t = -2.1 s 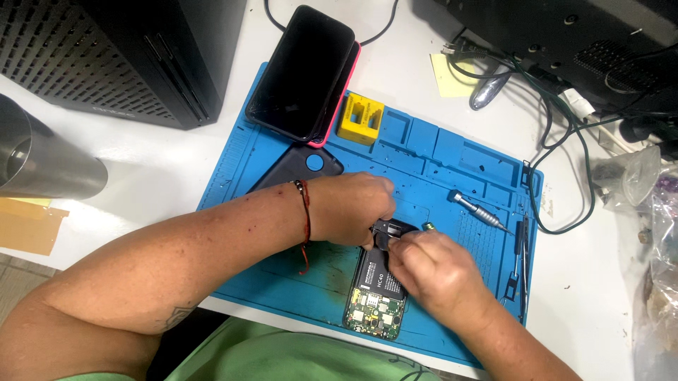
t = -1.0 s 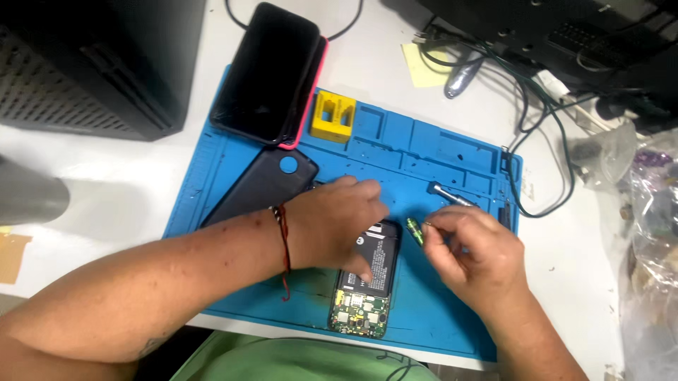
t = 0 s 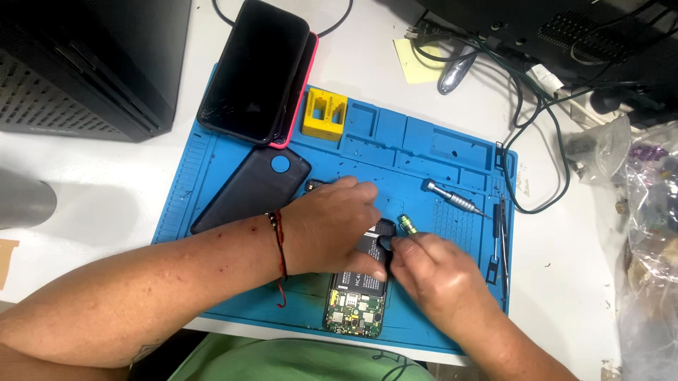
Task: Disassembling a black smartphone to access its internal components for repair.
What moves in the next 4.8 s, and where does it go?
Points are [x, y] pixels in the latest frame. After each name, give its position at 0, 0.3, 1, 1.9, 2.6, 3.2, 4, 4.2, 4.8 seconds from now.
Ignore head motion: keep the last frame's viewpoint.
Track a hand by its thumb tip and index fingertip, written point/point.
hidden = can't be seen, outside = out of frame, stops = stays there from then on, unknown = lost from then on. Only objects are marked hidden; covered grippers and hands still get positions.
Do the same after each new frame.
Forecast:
thin metal pry pick: [387, 242] [385, 240] [378, 239] [375, 243] [378, 238] [386, 241] [408, 248] stops
green precision screwdriver: [409, 226] [409, 226] [409, 226] [409, 226] [409, 226] [409, 226] [438, 231] [470, 221] [451, 229]
left hand: [377, 277]/[360, 233] [385, 256]/[361, 235] [375, 257]/[364, 234] [369, 250]/[359, 239] [368, 244]/[361, 231] [357, 227]/[359, 234] [372, 235]/[379, 230] [371, 231]/[373, 232] [373, 231]/[376, 236]
right hand: [392, 259]/[396, 243] [389, 256]/[392, 239] [395, 275]/[383, 233] [373, 262]/[384, 245] [380, 253]/[390, 240] [391, 256]/[399, 240] [436, 242]/[441, 223] [452, 226]/[461, 212] [442, 232]/[453, 217]

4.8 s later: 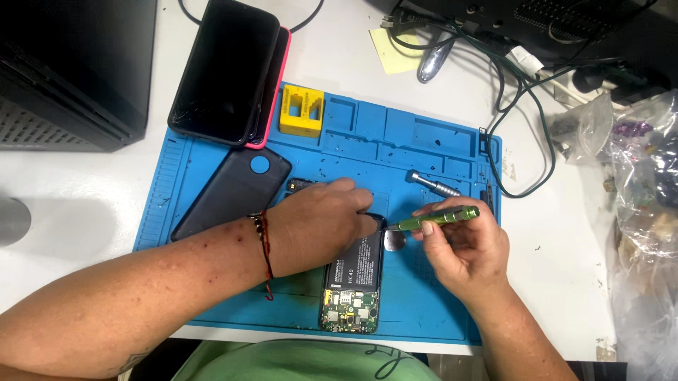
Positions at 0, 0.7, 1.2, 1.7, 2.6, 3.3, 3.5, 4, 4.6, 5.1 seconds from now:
green precision screwdriver: [432, 219] [427, 229] [439, 222] [440, 222] hidden [453, 231] [446, 231] [449, 212] [444, 216] [444, 233]
left hand: [358, 226]/[362, 231] [355, 226]/[360, 230] [424, 219]/[462, 208] [444, 230]/[440, 217] [437, 218]/[465, 208] [434, 224]/[461, 223] [444, 240]/[458, 226] [364, 231]/[375, 211] [362, 229]/[367, 216] [363, 230]/[368, 217]
right hand: [425, 223]/[436, 207] [417, 230]/[426, 214] [413, 227]/[431, 230] [406, 225]/[411, 217] [407, 222]/[397, 226] [410, 231]/[400, 235] [404, 234]/[398, 211] [417, 218]/[419, 205] [414, 223]/[416, 210] [401, 227]/[409, 217]

